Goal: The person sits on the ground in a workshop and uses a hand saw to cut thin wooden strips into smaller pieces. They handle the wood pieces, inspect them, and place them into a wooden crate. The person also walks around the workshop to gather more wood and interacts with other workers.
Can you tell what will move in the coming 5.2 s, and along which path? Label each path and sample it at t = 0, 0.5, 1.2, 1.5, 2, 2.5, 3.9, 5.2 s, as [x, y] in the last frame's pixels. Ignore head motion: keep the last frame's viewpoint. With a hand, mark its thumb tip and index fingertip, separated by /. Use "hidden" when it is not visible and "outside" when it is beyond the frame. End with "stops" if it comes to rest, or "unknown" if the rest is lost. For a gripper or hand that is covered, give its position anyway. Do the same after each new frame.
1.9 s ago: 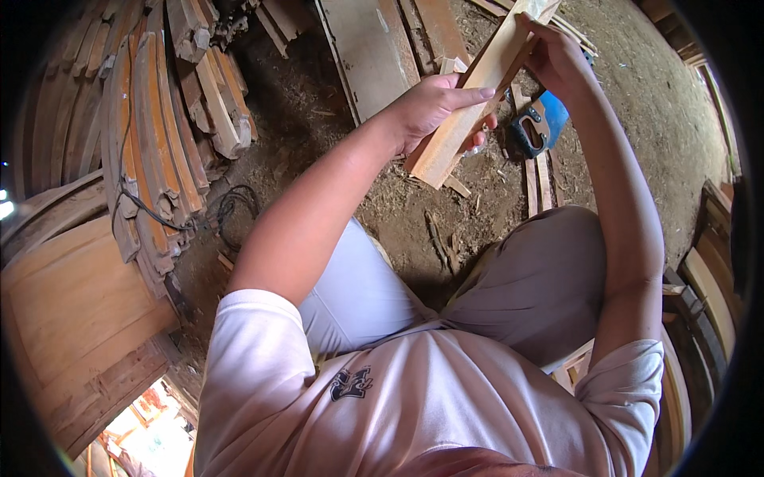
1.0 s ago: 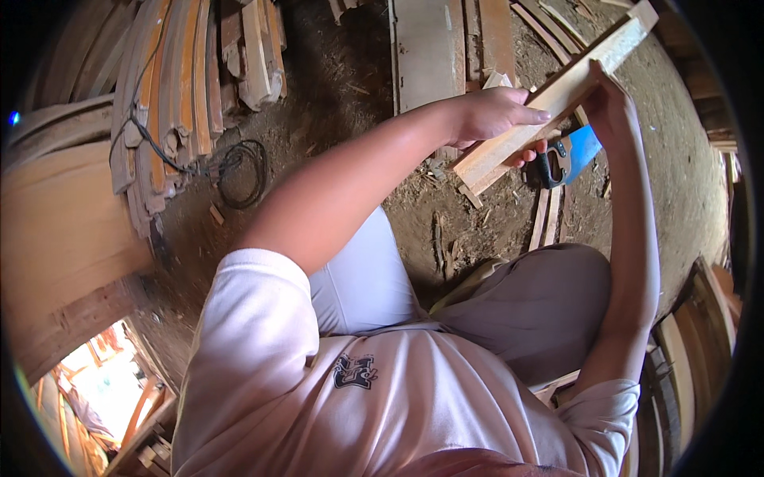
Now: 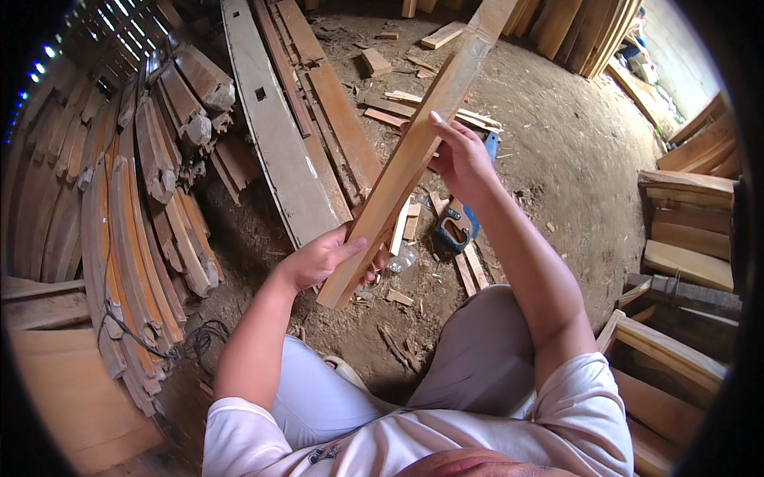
hand saw with blue blade: [468, 209] [468, 209] [468, 209] [468, 209] [468, 209] [468, 209] [409, 185] [442, 245]
long wide wooden slat: [424, 137] [425, 131] [366, 56] [358, 60] [378, 73] [352, 213] [348, 230] [347, 223]
thin pale wooden strip: [394, 185] [392, 181] [352, 213] [340, 66] [357, 66] [304, 248] stops
left hand: [367, 240]/[382, 234] [363, 239]/[375, 232] [420, 74]/[344, 65] [379, 74]/[340, 75] [385, 88]/[366, 88] [366, 208]/[355, 199] [361, 217]/[359, 211] [359, 216]/[356, 208]
right hand: [436, 113]/[421, 121] [427, 119]/[416, 126] [349, 161]/[357, 171] [341, 174]/[347, 175] [378, 204]/[389, 203] [438, 255]/[447, 243] [432, 220]/[427, 224] [483, 295]/[478, 293]

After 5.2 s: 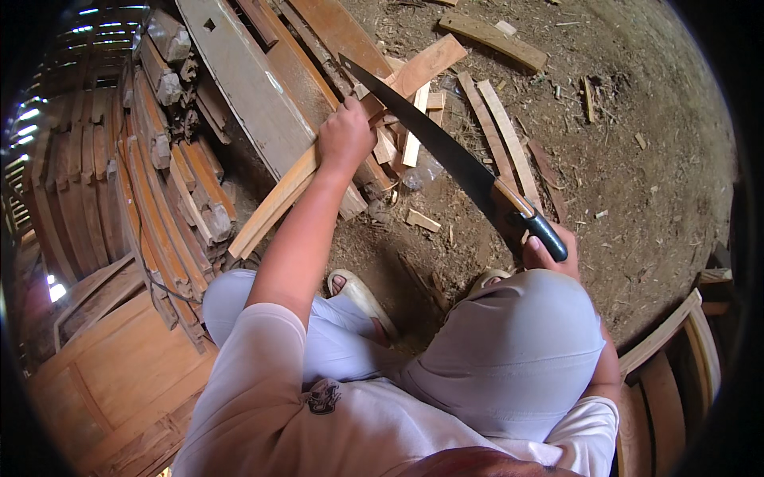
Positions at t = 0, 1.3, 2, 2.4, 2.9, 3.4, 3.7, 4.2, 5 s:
hand saw with blue blade: [460, 161] [373, 82] [466, 162] [692, 110] [587, 60] [656, 40] [574, 32] [601, 27] [674, 117]
thin pale wooden strip: [296, 176] [296, 175] [287, 181] [295, 172] [289, 123] [358, 33] [372, 43] [393, 32] [531, 164]
left hand: [358, 120]/[351, 111] [363, 123]/[351, 117] [361, 124]/[349, 115] [376, 125]/[362, 107] [373, 48]/[362, 36] [397, 125]/[380, 74] [391, 137]/[374, 104] [347, 75]/[336, 57] [554, 243]/[542, 231]
right hand: [526, 239]/[522, 231] [408, 129]/[412, 135] [537, 238]/[541, 241] unknown

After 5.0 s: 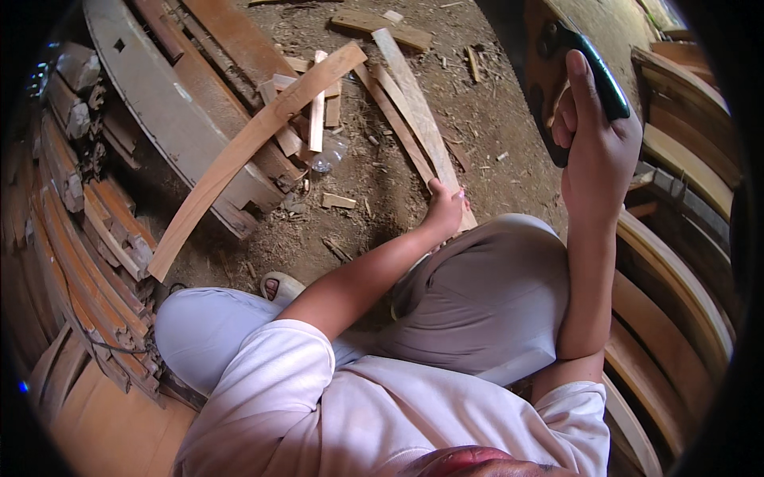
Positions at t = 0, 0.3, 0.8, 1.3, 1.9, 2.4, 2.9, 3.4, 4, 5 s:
hand saw with blue blade: [543, 42] [539, 42] [436, 4] [417, 7] [273, 122] [243, 124] [265, 153] [249, 155] [256, 173] [251, 169]
long wide wooden slat: [248, 141] [248, 141] [248, 136] [235, 132] [187, 152] [188, 151] [193, 148] [190, 150] [191, 151] [197, 147]
thin pale wooden strip: [424, 125] [407, 128] stops
left hand: [463, 189]/[448, 183] [461, 207]/[438, 212] [282, 120]/[253, 88] [280, 116]/[255, 94] [252, 109]/[232, 100] [232, 91]/[232, 104] [230, 106]/[231, 112] [228, 98]/[229, 104] [225, 112]/[227, 118] [223, 105]/[227, 113]
right hand: [569, 61]/[561, 77] [571, 61]/[561, 74] [511, 42]/[512, 56] [541, 81]/[539, 92] [326, 201]/[343, 202] [282, 195]/[300, 204] [303, 238]/[327, 251] [293, 243]/[320, 256] [291, 248]/[314, 260] [286, 248]/[302, 257]

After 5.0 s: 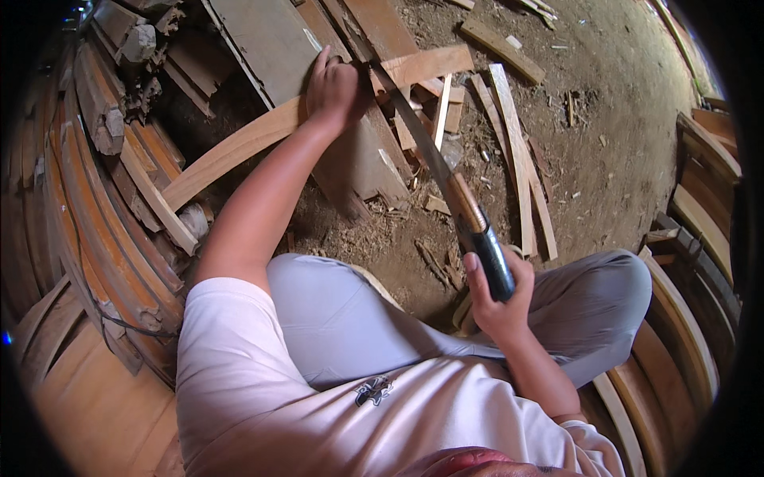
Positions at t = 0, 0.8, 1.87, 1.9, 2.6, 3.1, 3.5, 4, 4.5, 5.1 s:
hand saw with blue blade: [436, 161] [444, 168] [444, 170] [449, 173] [437, 160] [452, 190] [443, 143] [434, 143] [427, 151] [429, 158]
long wide wooden slat: [304, 110] [307, 111] [295, 108] [298, 107] [296, 106] [293, 103] [297, 106] [301, 107] [304, 103] [286, 119]
left hand: [344, 74]/[344, 84] [352, 75]/[353, 85] [356, 76]/[349, 83] [357, 76]/[350, 81] [355, 78]/[350, 82] [355, 72]/[349, 79] [362, 75]/[352, 82] [357, 78]/[350, 86] [371, 74]/[364, 80] [322, 78]/[321, 83]
right hand: [469, 253]/[475, 264] [480, 257]/[483, 270] [472, 272]/[479, 277] [475, 272]/[482, 276] [464, 272]/[469, 274] [476, 290]/[483, 291] [462, 245]/[467, 250] [449, 235]/[451, 236] [426, 226]/[436, 229] [452, 248]/[457, 247]

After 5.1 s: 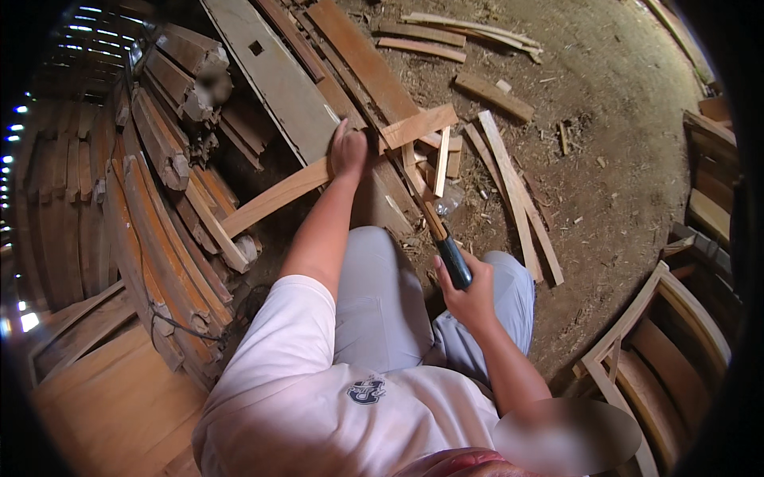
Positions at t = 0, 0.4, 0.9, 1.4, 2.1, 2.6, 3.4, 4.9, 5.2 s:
hand saw with blue blade: [418, 197] [418, 177] [414, 180] [414, 173] [425, 205] [418, 184] [434, 215] [405, 162] [430, 208]
left hand: [354, 136]/[354, 140] [359, 139]/[360, 144] [360, 138]/[362, 141] [368, 137]/[368, 142] [371, 135]/[372, 143] [369, 135]/[372, 141] [376, 136]/[377, 143] [365, 132]/[371, 134] [374, 135]/[376, 142]
right hand: [437, 264]/[444, 264] [434, 239]/[439, 235] [425, 235]/[431, 235] [429, 233]/[435, 238] [442, 269]/[448, 276] [433, 248]/[439, 254] [456, 288]/[461, 294] [416, 214]/[423, 220] [452, 275]/[456, 279]

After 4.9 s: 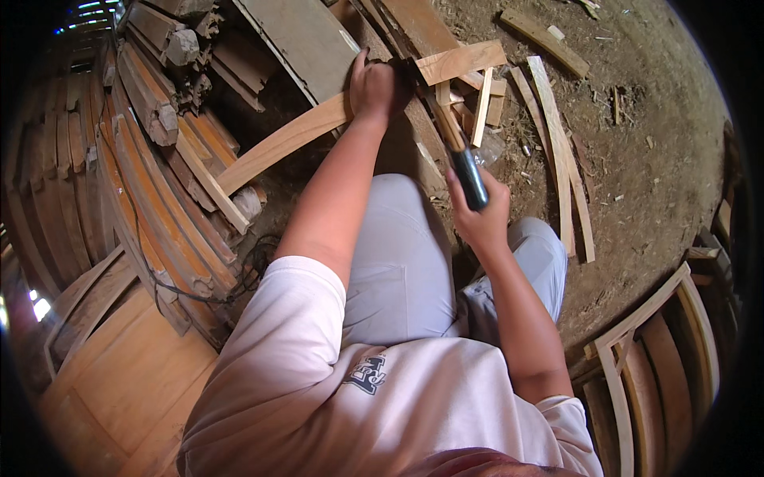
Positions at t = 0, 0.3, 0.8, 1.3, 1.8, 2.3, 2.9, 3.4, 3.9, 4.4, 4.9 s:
hand saw with blue blade: [436, 107] [465, 168] [465, 167] [448, 123] [428, 85] [442, 114] [449, 130] [468, 175] [461, 127] [614, 263] [584, 286]
long wide wooden slat: [346, 107] [349, 107] [349, 107] [350, 107] [348, 107] [351, 106] [346, 108] [351, 106] [319, 120] [304, 127] [321, 121]
left hand: [380, 66]/[387, 68] [391, 69]/[394, 77] [393, 71]/[394, 77] [388, 70]/[389, 77] [383, 68]/[389, 71] [388, 71]/[391, 78] [384, 69]/[387, 76] [393, 68]/[396, 77] [401, 66]/[396, 75] [398, 64]/[394, 73] [319, 122]/[309, 77]
right hand: [448, 175]/[456, 182] [487, 256]/[490, 259] [482, 252]/[487, 253] [464, 194]/[469, 205] [446, 151]/[455, 163] [463, 179]/[468, 189] [472, 208]/[478, 219] [484, 255]/[489, 260] [480, 205]/[484, 208] [590, 334]/[584, 346] [546, 319]/[545, 317]

